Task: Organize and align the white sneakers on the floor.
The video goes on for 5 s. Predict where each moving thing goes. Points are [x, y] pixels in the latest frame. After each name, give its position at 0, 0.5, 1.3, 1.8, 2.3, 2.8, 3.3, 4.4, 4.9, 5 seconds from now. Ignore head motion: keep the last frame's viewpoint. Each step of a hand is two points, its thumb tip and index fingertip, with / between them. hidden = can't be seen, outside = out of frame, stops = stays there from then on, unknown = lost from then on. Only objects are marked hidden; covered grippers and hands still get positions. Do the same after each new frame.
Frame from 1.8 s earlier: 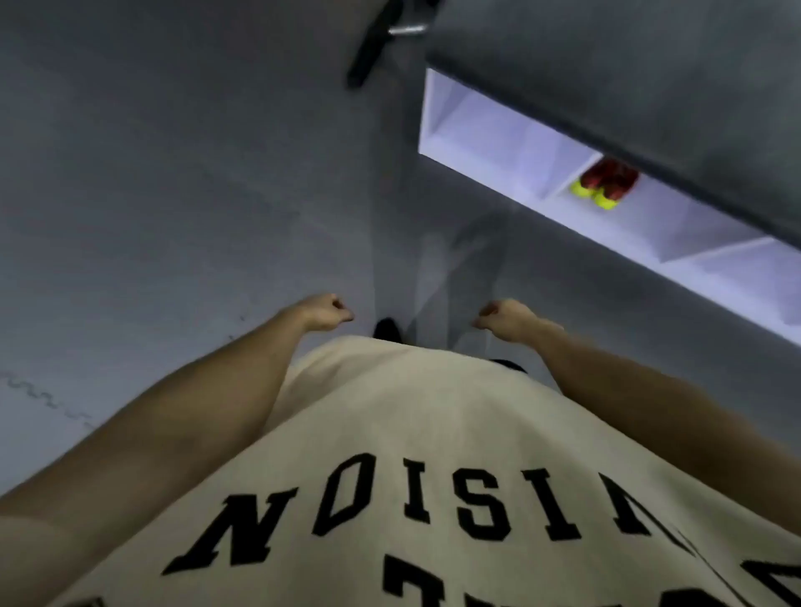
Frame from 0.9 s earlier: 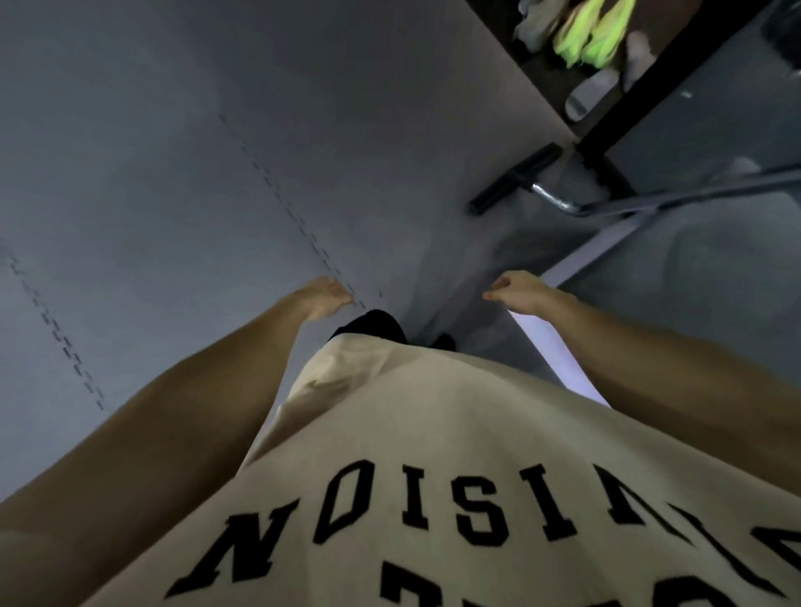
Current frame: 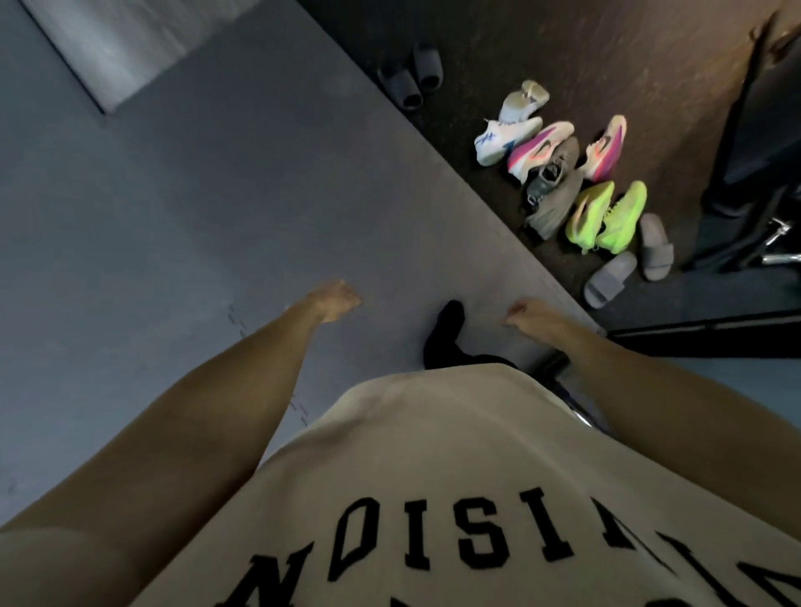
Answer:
white sneaker with blue stripes: [523, 101] [523, 101] [523, 101] [523, 101] [523, 101] [520, 101] [526, 92] [480, 79] [471, 74] [471, 74]
white sneaker with blue stripes: [504, 139] [504, 139] [504, 139] [504, 139] [504, 139] [511, 136] [510, 136] [538, 106] [529, 67] [517, 56]
left hand: [360, 303]/[354, 315] [377, 116]/[368, 122] outside [472, 38]/[467, 42] [485, 95]/[485, 98] [507, 102]/[501, 114] [520, 93]/[520, 83] [482, 113]/[496, 100] [474, 63]/[476, 57] [478, 51]/[483, 43]
right hand: [497, 320]/[506, 322] [500, 122]/[509, 133] outside/[549, 20] [521, 79]/[527, 91] [486, 115]/[497, 127] [488, 124]/[500, 126] [494, 124]/[504, 130] [534, 102]/[533, 106] [523, 65]/[524, 68] [514, 56]/[515, 59]

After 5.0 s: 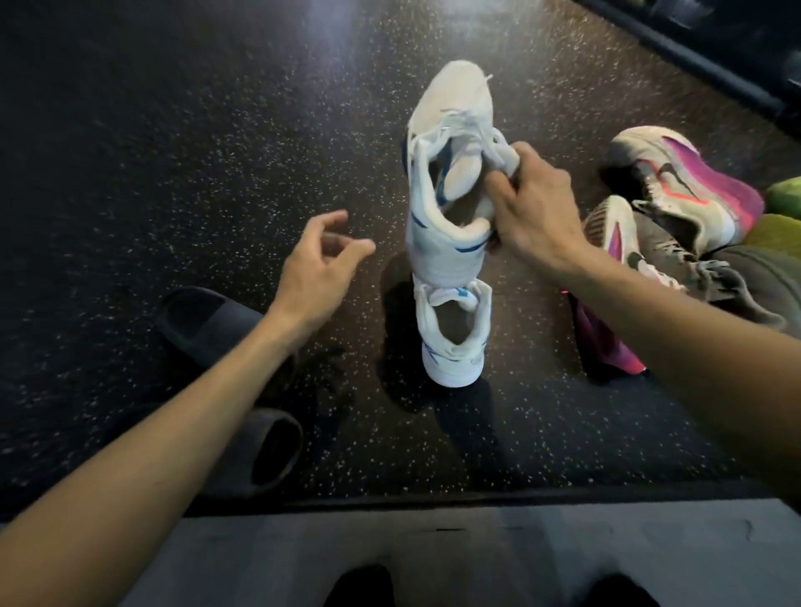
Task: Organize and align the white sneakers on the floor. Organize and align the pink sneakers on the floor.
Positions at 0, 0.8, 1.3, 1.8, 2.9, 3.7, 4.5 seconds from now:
white sneaker with blue stripes: [452, 328] [452, 328] [445, 304] [446, 292] stops
white sneaker with blue stripes: [452, 173] [339, 252] [380, 307] [375, 287] stops
pink and white sneaker: [613, 288] [613, 288] [613, 288] [613, 288] [629, 282] [566, 273] [654, 299]
pink and white sneaker: [686, 188] [686, 188] [686, 188] [686, 188] [686, 188] [684, 174] [777, 135]
left hand: [369, 237]/[350, 212] [312, 266]/[305, 269] [355, 314]/[350, 315] [384, 272]/[369, 235] [689, 320]/[661, 278] [547, 281]/[549, 270] [634, 290]/[617, 277]
right hand: [497, 168]/[496, 176] [461, 263]/[476, 246] [470, 284]/[467, 309] [499, 264]/[498, 299] [717, 215]/[727, 223] [716, 221]/[734, 198] outside

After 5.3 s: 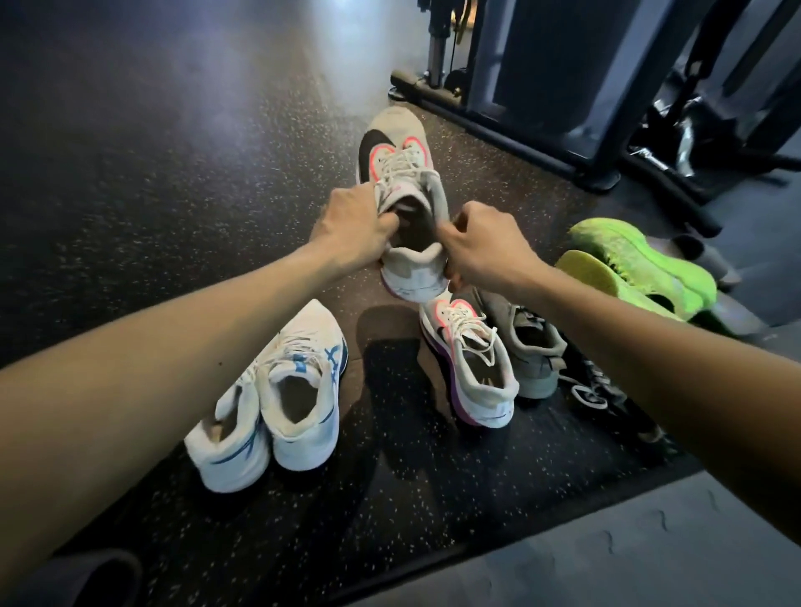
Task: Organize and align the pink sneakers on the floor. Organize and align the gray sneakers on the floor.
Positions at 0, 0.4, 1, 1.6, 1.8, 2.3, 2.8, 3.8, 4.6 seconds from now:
pink and white sneaker: [468, 357] [462, 352] [451, 356] [447, 371] stops
pink and white sneaker: [404, 200] [382, 313] [379, 375] [386, 357] stops
gray sneaker: [526, 340] [526, 340] [526, 340] [526, 340] [526, 340] [528, 321] [542, 326] [606, 371] [576, 353]
gray sneaker: [613, 390] [613, 390] [613, 390] [613, 390] [613, 390] [614, 345] [648, 333] [623, 244] [530, 287]
left hand: [387, 219]/[373, 215] [359, 326]/[353, 325] [354, 376]/[350, 352] [439, 313]/[429, 307] [491, 309]/[478, 308] [527, 329]/[511, 326] [524, 337]/[524, 336] [603, 256]/[579, 230] [510, 291]/[512, 270]
right hand: [444, 221]/[452, 245] [492, 347]/[511, 368] [474, 395]/[479, 386] [495, 332]/[505, 340] [585, 297]/[586, 302] [634, 410]/[651, 365] [684, 357]/[688, 344] [651, 269]/[659, 262] [606, 361]/[611, 360]

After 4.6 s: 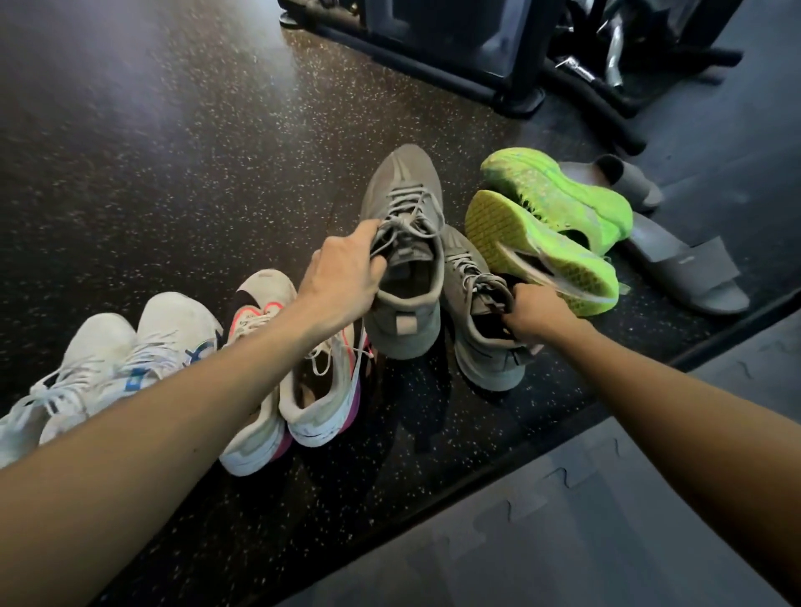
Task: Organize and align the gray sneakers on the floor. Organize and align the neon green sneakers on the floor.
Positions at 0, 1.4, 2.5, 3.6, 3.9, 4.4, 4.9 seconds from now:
gray sneaker: [481, 310] [453, 298] [458, 288] stops
gray sneaker: [404, 248] [389, 301] [433, 247] stops
neon green sneaker: [541, 253] [541, 253] [541, 253] [578, 261] [563, 267] [564, 256] [640, 251]
neon green sneaker: [559, 196] [559, 196] [559, 196] [560, 185] [579, 188] [658, 167] [723, 143]
left hand: [377, 257]/[382, 230] [360, 306]/[370, 286] [582, 192]/[557, 172] [566, 269]/[574, 241] [538, 271]/[553, 250] [520, 259]/[538, 250] [581, 261]/[617, 240]
right hand: [508, 316]/[514, 313] [477, 316]/[480, 314] [688, 111]/[681, 109] [597, 218]/[599, 194] [629, 201]/[623, 182] [700, 186]/[705, 177] [765, 173]/[773, 166]

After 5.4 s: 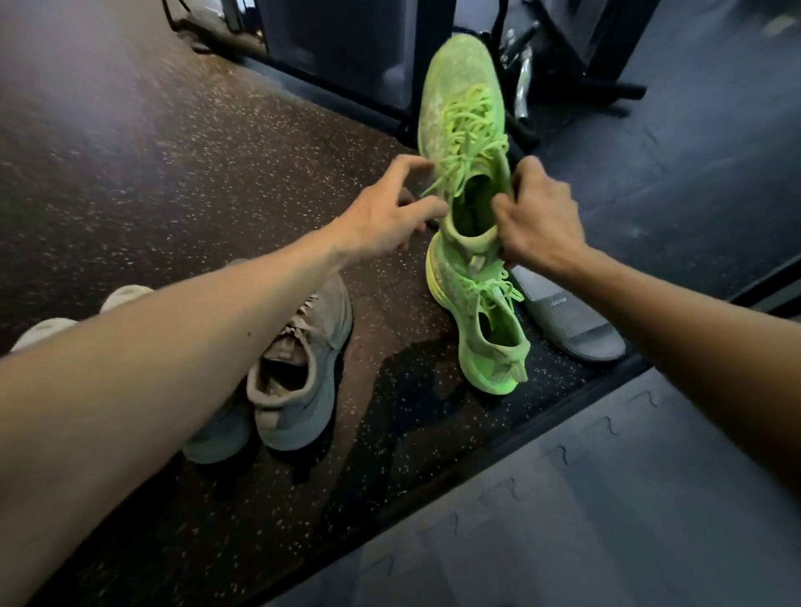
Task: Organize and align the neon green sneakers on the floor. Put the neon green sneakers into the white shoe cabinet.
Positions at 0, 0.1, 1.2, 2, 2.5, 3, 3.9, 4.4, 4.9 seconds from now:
neon green sneaker: [478, 315] [478, 315] [461, 311] [450, 300] [480, 277] hidden hidden hidden hidden
neon green sneaker: [466, 150] [435, 151] [387, 314] [386, 297] [374, 286] hidden hidden hidden hidden
left hand: [442, 206]/[428, 171] [429, 205]/[412, 160] [364, 325]/[359, 295] [410, 379]/[391, 364] [393, 394]/[374, 367] unknown
right hand: [501, 193]/[509, 189] [474, 194]/[482, 188] [485, 337]/[490, 328] [425, 384]/[453, 365] [468, 391]/[485, 365] unknown

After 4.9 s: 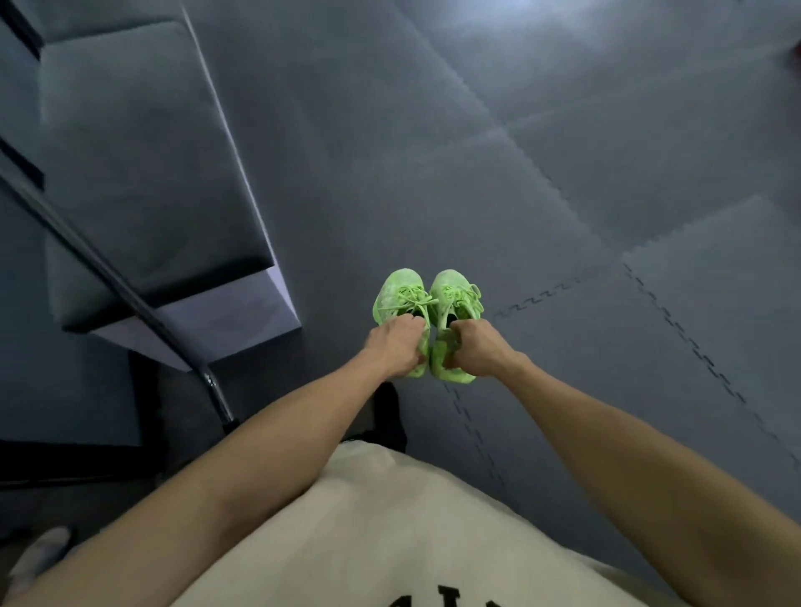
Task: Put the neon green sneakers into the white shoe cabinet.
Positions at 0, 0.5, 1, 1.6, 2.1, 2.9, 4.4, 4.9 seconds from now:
neon green sneaker: [456, 322] [482, 125] [474, 11] outside [340, 40] [276, 227] [275, 181] [275, 181]
neon green sneaker: [403, 318] [444, 115] [445, 9] [374, 2] [349, 40] [286, 235] [282, 182] [282, 182]
left hand: [423, 352]/[416, 335] [455, 181]/[446, 170] [453, 79]/[443, 75] [394, 54]/[383, 58] [364, 81]/[358, 88] [298, 240]/[292, 247] [316, 190]/[309, 211] [365, 104]/[360, 127]
right hand: [455, 357]/[458, 349] [478, 184]/[483, 176] [473, 78]/[475, 66] [403, 49]/[401, 34] [362, 74]/[355, 73] [294, 233]/[288, 238] [319, 186]/[301, 196] [354, 88]/[341, 104]

